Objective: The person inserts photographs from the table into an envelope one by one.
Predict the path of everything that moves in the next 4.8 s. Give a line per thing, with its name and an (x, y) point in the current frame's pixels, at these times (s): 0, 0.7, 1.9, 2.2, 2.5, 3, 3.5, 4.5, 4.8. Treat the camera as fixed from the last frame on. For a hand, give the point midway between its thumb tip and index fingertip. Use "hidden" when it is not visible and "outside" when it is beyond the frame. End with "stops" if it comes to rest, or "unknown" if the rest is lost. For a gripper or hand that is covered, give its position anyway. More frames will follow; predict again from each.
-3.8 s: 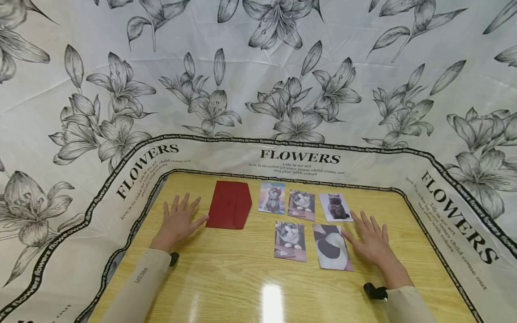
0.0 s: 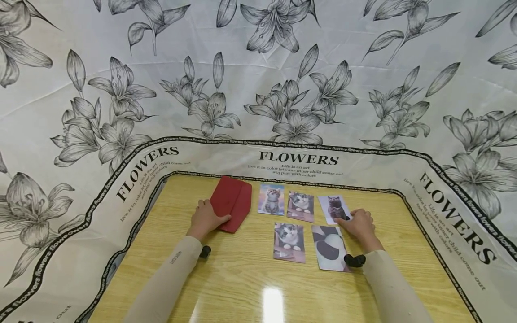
red envelope: (231, 204) (235, 205) (242, 204) stops
dark cat photo: (335, 209) (336, 208) (283, 198) (272, 197) (266, 198) (260, 198) (258, 198) (252, 197) (252, 198)
left hand: (227, 209) (232, 210) (240, 209) stops
right hand: (352, 217) (358, 211) (302, 209) (292, 208) (285, 208) (277, 206) (270, 206) (260, 203) (263, 203)

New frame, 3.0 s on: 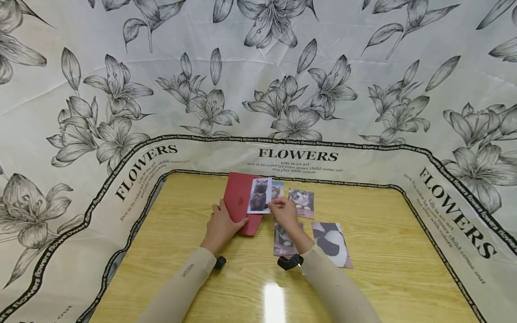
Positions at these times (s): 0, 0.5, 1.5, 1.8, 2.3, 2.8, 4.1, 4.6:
right hand: (277, 204) (270, 204) (260, 201) (263, 200) (287, 201) (313, 204) (316, 212) (317, 211)

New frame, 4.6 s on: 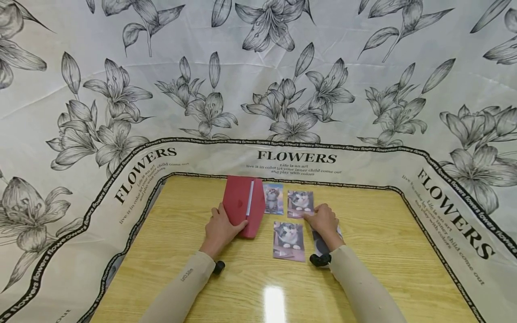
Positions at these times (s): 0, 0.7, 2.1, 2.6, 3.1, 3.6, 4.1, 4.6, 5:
gray and white cat photo on pink: (301, 204) (300, 200) (266, 198) (260, 199) (257, 198) (255, 198) (253, 196) stops
right hand: (316, 212) (320, 207) (284, 208) (277, 208) (273, 204) (266, 204) (261, 202) (261, 201) (274, 197)

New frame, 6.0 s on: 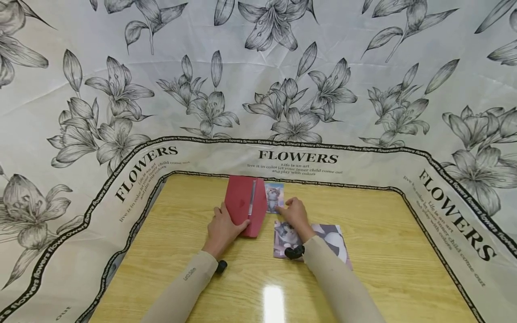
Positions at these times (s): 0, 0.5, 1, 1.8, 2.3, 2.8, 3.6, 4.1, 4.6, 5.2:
kitten photo on pastel blue: (274, 196) (274, 196) (275, 196) (275, 196) (281, 193) (285, 188) (269, 199) (266, 200) (263, 198) (260, 198)
right hand: (289, 205) (287, 207) (287, 207) (290, 203) (301, 202) (301, 203) (287, 214) (282, 214) (278, 211) (274, 206)

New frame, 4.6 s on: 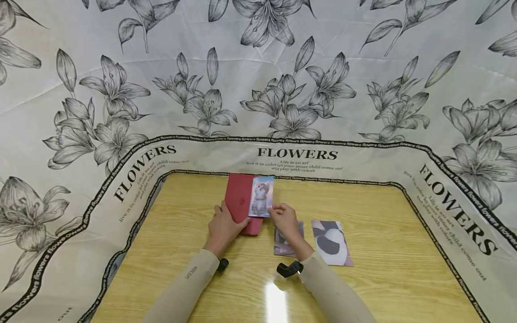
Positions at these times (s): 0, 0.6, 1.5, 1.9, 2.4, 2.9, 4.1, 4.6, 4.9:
right hand: (277, 208) (274, 204) (267, 203) (264, 204) (261, 203) (262, 203) (306, 212) (328, 224) (337, 231)

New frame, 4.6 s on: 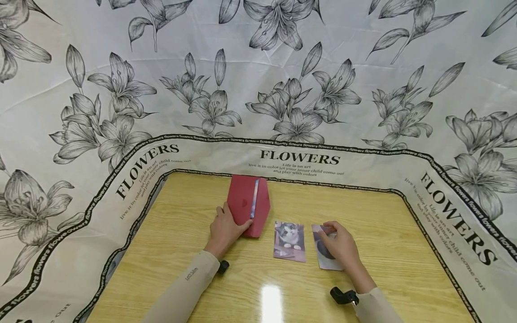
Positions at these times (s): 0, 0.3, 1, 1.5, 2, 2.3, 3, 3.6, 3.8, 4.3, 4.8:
black and white close-up photo: (326, 249) (326, 249) (326, 249) (331, 247) (330, 247) (329, 242) (314, 214) (290, 203) (283, 201) (274, 201) (271, 201)
right hand: (329, 228) (337, 236) (346, 253) (346, 253) (350, 248) (351, 243) (335, 219) (311, 210) (304, 208) (295, 207) (292, 207)

